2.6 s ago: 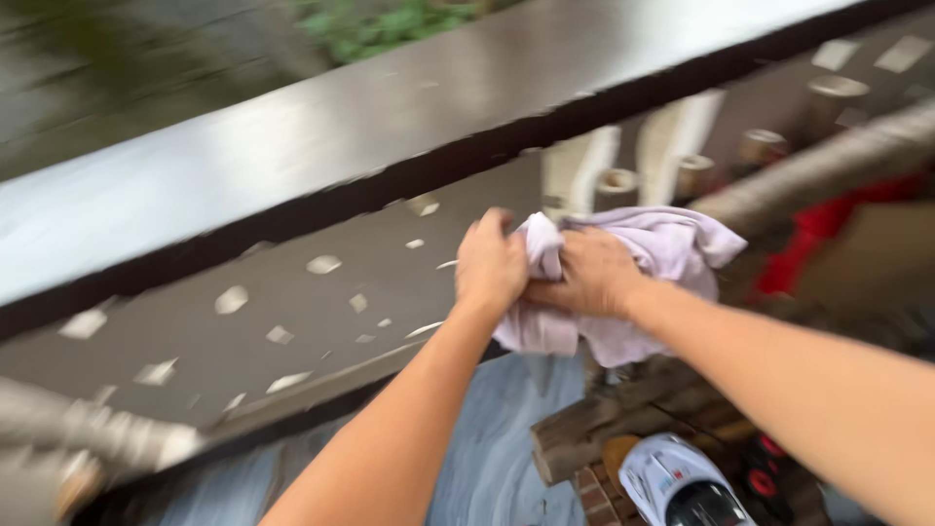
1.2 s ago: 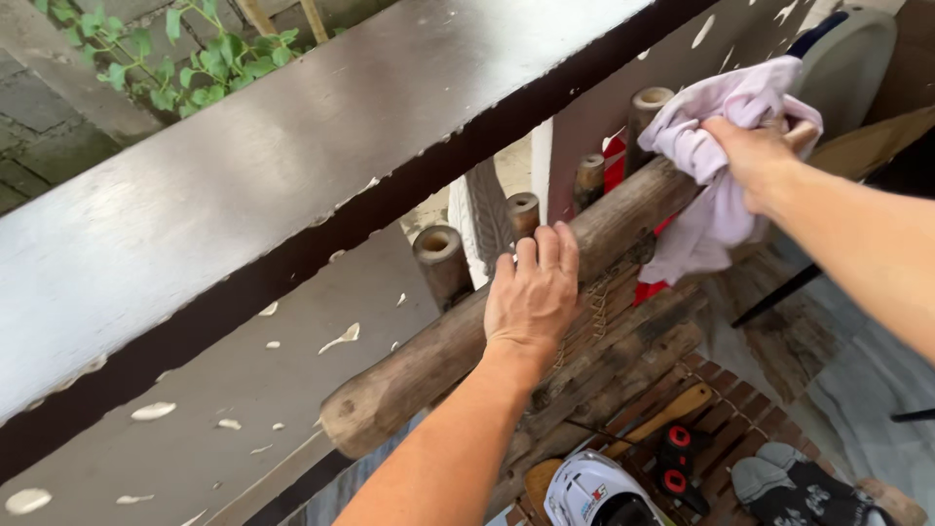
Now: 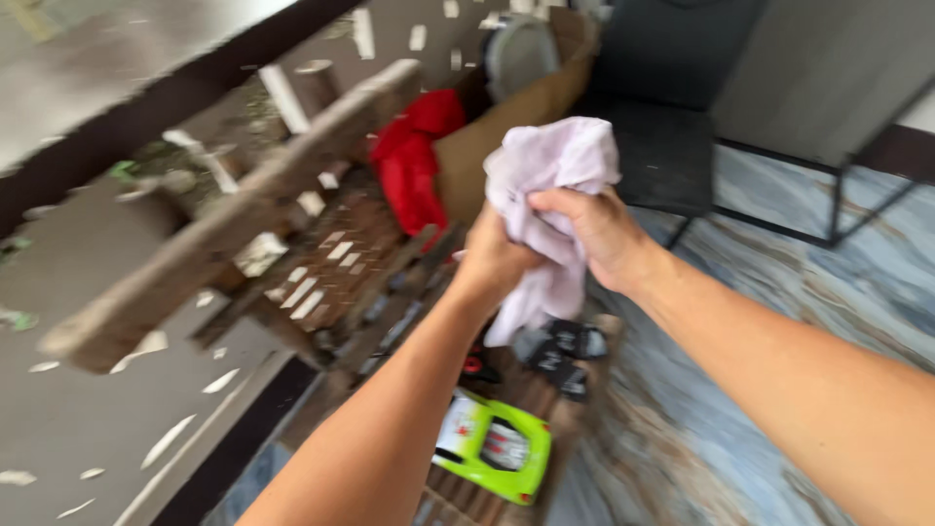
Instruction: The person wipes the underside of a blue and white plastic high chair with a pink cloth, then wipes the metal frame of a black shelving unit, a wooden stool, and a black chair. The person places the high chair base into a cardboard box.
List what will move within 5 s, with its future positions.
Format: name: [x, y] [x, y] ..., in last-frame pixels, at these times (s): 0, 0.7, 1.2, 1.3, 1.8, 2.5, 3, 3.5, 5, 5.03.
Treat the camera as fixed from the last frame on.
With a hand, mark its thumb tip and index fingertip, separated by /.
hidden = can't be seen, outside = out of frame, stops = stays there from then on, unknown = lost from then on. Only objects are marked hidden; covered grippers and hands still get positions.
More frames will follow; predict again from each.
pink cloth: [548, 212] [806, 115] [649, 79] [621, 102] [605, 173] [605, 104] [631, 191] [643, 140] outside outside
black padded chair: [657, 102] [657, 102] [657, 102] [657, 102] [657, 102] [657, 102] [657, 102] [657, 102] [689, 64] [690, 63]
left hand: [549, 249]/[530, 187] [717, 143]/[706, 115] [614, 155]/[613, 141] [600, 164]/[598, 155] [593, 192]/[563, 159] [628, 181]/[566, 162] [604, 180]/[562, 167] [630, 120]/[628, 117] outside outside
right hand: [539, 201]/[527, 182] [801, 117]/[812, 75] [650, 90]/[653, 71] [629, 119]/[628, 101] [608, 199]/[598, 167] [611, 117]/[597, 92] [633, 212]/[623, 197] [656, 113]/[643, 104] outside outside

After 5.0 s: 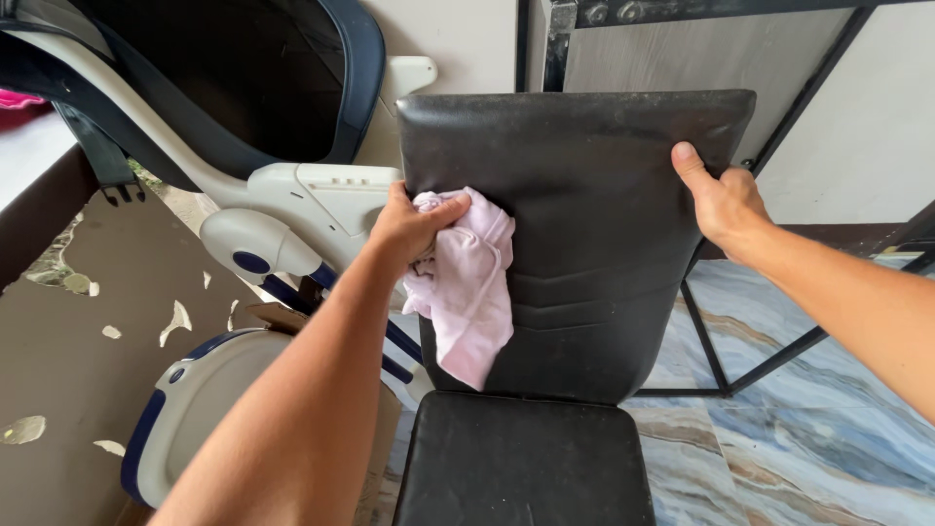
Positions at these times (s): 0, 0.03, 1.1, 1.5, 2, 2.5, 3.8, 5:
pink cloth: [465, 278] [466, 276] [581, 99] [631, 98] [730, 52] [806, 39] outside [597, 4]
black padded chair: [548, 329] [549, 328] [573, 325] stops
left hand: [467, 200]/[421, 184] [470, 201]/[421, 184] [503, 82]/[491, 66] [548, 110]/[535, 64] [596, 83]/[601, 40] [738, 57]/outside outside [482, 4]/[458, 1]
right hand: [679, 148]/[704, 193] [682, 147]/[703, 191] [588, 44]/[553, 17] [648, 47]/[633, 14] [773, 8]/outside [804, 35]/outside outside outside

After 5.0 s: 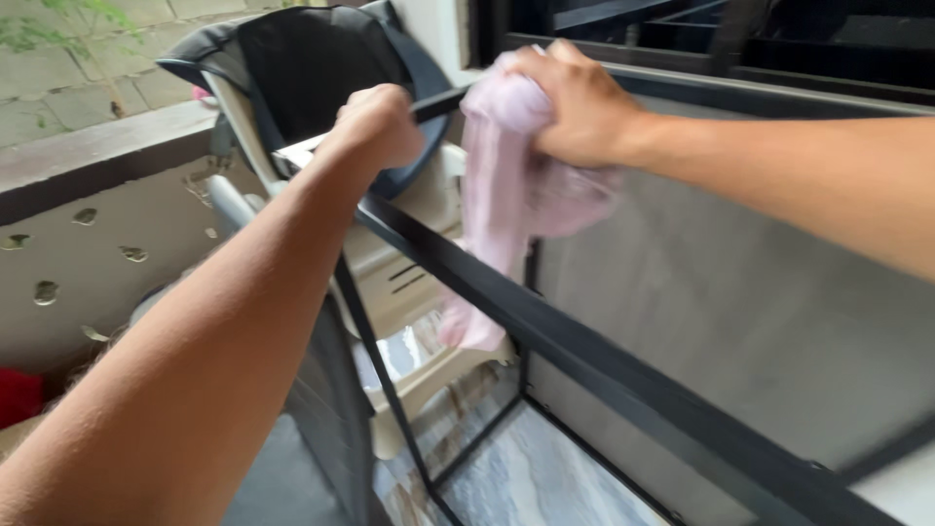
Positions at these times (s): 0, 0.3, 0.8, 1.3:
pink cloth: [511, 175] [394, 144] [556, 119] [417, 134]
left hand: [413, 139]/[403, 129] [393, 154]/[389, 145] [409, 152]/[402, 148] [399, 151]/[383, 108]
right hand: [541, 137]/[501, 73] [416, 160]/[371, 95] [550, 96]/[537, 56] [431, 141]/[396, 115]

